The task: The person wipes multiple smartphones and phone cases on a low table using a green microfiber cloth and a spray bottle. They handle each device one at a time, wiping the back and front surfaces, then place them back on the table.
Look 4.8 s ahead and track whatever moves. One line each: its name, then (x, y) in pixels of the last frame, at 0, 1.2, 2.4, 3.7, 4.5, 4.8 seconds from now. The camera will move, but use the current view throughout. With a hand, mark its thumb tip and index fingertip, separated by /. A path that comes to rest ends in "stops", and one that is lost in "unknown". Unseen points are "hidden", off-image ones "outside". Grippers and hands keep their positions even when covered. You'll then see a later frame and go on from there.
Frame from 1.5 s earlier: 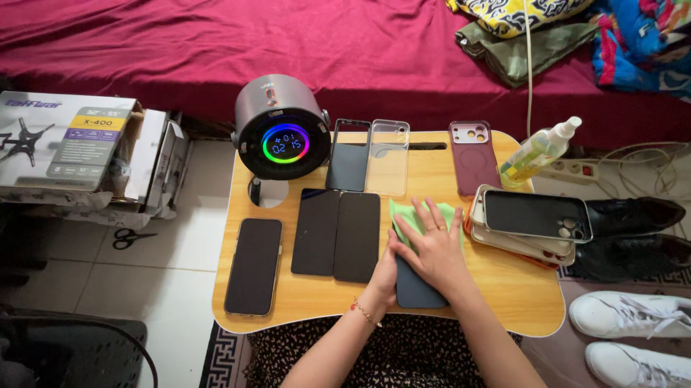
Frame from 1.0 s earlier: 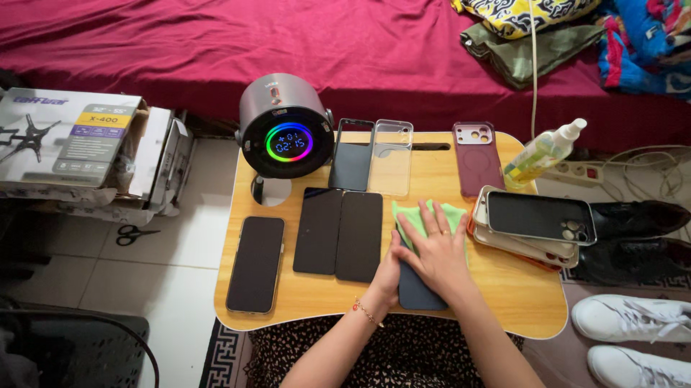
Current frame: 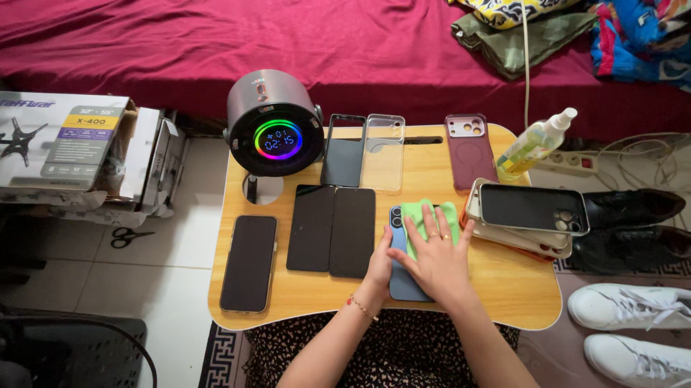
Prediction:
blue smartphone: (408, 254) (412, 258) (410, 252) (347, 274) (345, 281) (349, 279)
green microfiber cloth: (429, 224) (429, 222) (427, 247) (363, 273) (362, 281) (368, 281)
left hand: (386, 227)/(415, 227) (389, 228)/(419, 228) (385, 231)/(417, 233) (329, 271)/(323, 242) (281, 255)/(235, 231) (294, 249)/(245, 229)
right hand: (392, 252)/(409, 216) (391, 246)/(409, 210) (391, 295)/(413, 245) (352, 315)/(362, 249) (353, 323)/(362, 258) (355, 321)/(367, 255)

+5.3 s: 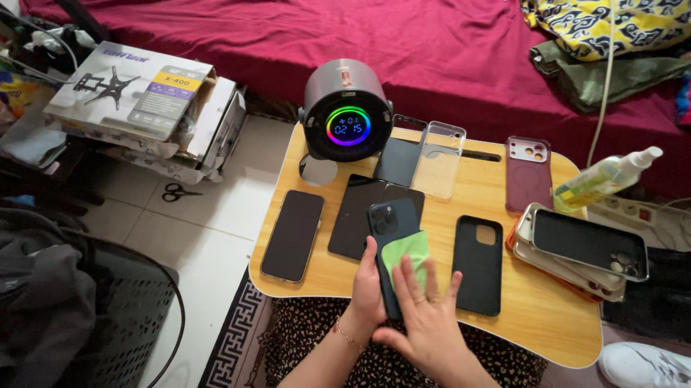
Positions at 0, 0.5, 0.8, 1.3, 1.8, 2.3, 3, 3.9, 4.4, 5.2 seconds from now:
blue smartphone: (396, 254) (405, 261) (400, 248) (424, 266) (415, 256) (432, 282) (424, 283) (420, 268) (440, 255) (440, 263)
green microfiber cloth: (406, 258) (431, 245) (417, 272) (435, 224) (425, 289) (447, 239) (445, 247) (441, 233) (454, 262) (452, 278)
left hand: (368, 238)/(412, 238) (365, 240)/(403, 230) (364, 232)/(412, 227) (389, 237)/(430, 236) (407, 236)/(425, 242) (425, 254)/(444, 270) (412, 256)/(455, 279) (407, 258)/(438, 266) (455, 285)/(432, 226) (441, 276)/(452, 251)
right hand: (373, 334)/(397, 269) (364, 321)/(383, 245) (386, 374)/(400, 287) (435, 271)/(436, 217) outside/(423, 296) (474, 267)/(443, 218) (455, 282)/(441, 227) (439, 306)/(430, 248) (448, 311)/(451, 306) (445, 287)/(446, 275)

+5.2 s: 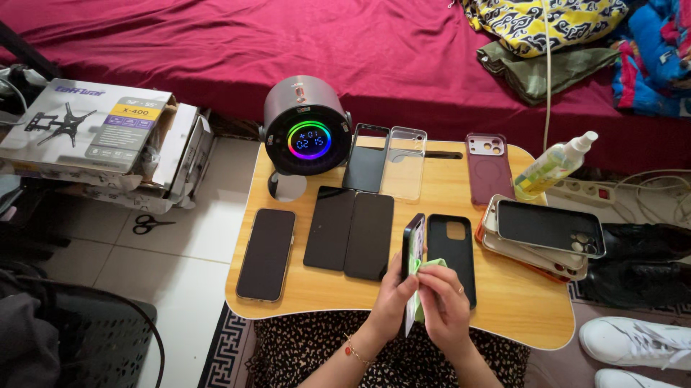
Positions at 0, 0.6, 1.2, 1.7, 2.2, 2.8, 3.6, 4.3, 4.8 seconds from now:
blue smartphone: (412, 264) (410, 256) (391, 251) (381, 252) (379, 261) (358, 258) (373, 264) (365, 249) (373, 249)
green microfiber cloth: (425, 278) (427, 266) (420, 273) (371, 239) (359, 236) (381, 287) (380, 241) (395, 281) (411, 287)
left hand: (413, 277)/(423, 251) (385, 247)/(428, 248) (363, 239)/(408, 251) (356, 243)/(386, 232) (351, 253)/(384, 240) (325, 252)/(369, 243) (354, 254)/(378, 247) (331, 242)/(369, 234) (341, 243)/(378, 245)
right hand: (421, 287)/(420, 275) (411, 334)/(403, 282) (384, 349)/(380, 299) (359, 305)/(369, 234) (351, 304)/(358, 235) (356, 380)/(364, 291) (374, 316)/(380, 243) (375, 365)/(377, 293) (364, 365)/(368, 296)

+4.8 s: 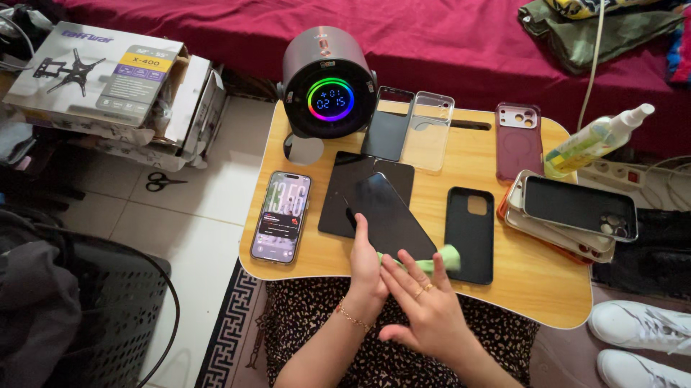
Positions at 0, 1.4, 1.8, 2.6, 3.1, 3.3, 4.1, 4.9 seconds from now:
blue smartphone: (391, 221) (389, 224) (391, 229) (408, 240) (414, 244) (412, 244) (396, 225) (424, 247)
green microfiber cloth: (432, 261) (402, 235) (400, 214) (403, 190) (405, 186) (411, 193) (426, 255) (441, 189)
left hand: (359, 212)/(396, 217) (362, 221)/(398, 220) (370, 224)/(399, 211) (378, 223)/(406, 218) (384, 227)/(409, 222) (382, 227)/(408, 221) (362, 215)/(363, 197) (397, 232)/(405, 205)
right hand: (379, 335)/(385, 267) (374, 304)/(390, 234) (382, 268)/(398, 212) (391, 222)/(405, 188) (408, 213)/(411, 183) (413, 225)/(416, 194) (451, 349)/(430, 257) (481, 248)/(445, 183)

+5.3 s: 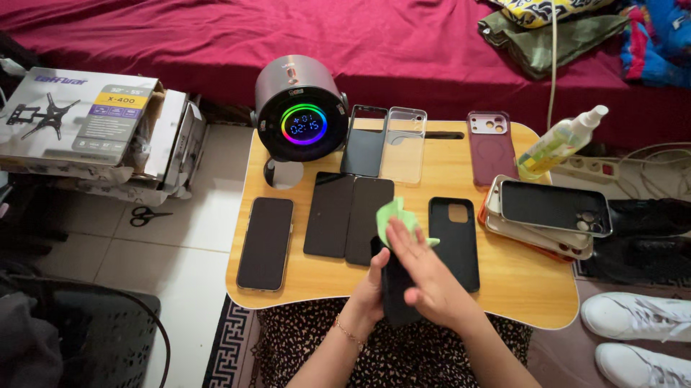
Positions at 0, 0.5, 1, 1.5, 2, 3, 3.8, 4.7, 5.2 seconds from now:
blue smartphone: (397, 278) (403, 281) (408, 286) (399, 284) (395, 286) (403, 277) (394, 261) (397, 250) (385, 256)
green microfiber cloth: (395, 222) (399, 221) (400, 224) (402, 220) (407, 230) (416, 224) (414, 276) (413, 284) (408, 254)
left hand: (383, 248)/(416, 243) (391, 268)/(413, 241) (395, 280)/(423, 244) (379, 279)/(415, 252) (373, 277)/(417, 250) (357, 257)/(421, 247) (364, 267)/(418, 229) (381, 265)/(417, 229) (388, 289)/(405, 231)
right hand: (407, 301)/(391, 227) (398, 305)/(395, 224) (402, 310)/(398, 227) (396, 306)/(405, 228) (390, 323)/(390, 245) (398, 278)/(417, 228) (422, 314)/(419, 264) (421, 306)/(416, 275) (406, 305)/(402, 240)

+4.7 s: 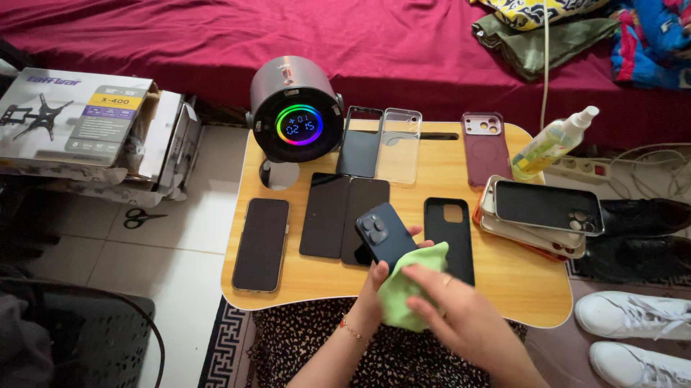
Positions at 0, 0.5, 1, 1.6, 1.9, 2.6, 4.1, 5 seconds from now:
blue smartphone: (395, 250) (383, 256) (371, 236) (428, 216) (442, 199) (441, 174) (446, 167) (436, 159)
green microfiber cloth: (410, 285) (406, 254) (396, 272) (439, 286) (455, 327) (457, 328) (454, 318) (550, 354)
black phone case: (449, 242) (449, 242) (449, 242) (458, 243) (464, 274) (466, 273) (463, 264) (534, 292)
left hand: (379, 265)/(415, 230) (386, 288)/(403, 231) (369, 260)/(382, 218) (445, 226)/(405, 170) (460, 207)/(424, 156) (468, 174)/(438, 137) (437, 196)/(408, 174) (458, 191)/(445, 155)
right hand: (419, 306)/(414, 275) (404, 305)/(400, 241) (386, 313)/(381, 287) (444, 307)/(446, 286) (464, 341)/(458, 325) (467, 337)/(462, 326) (465, 334)/(460, 316) (540, 353)/(533, 336)

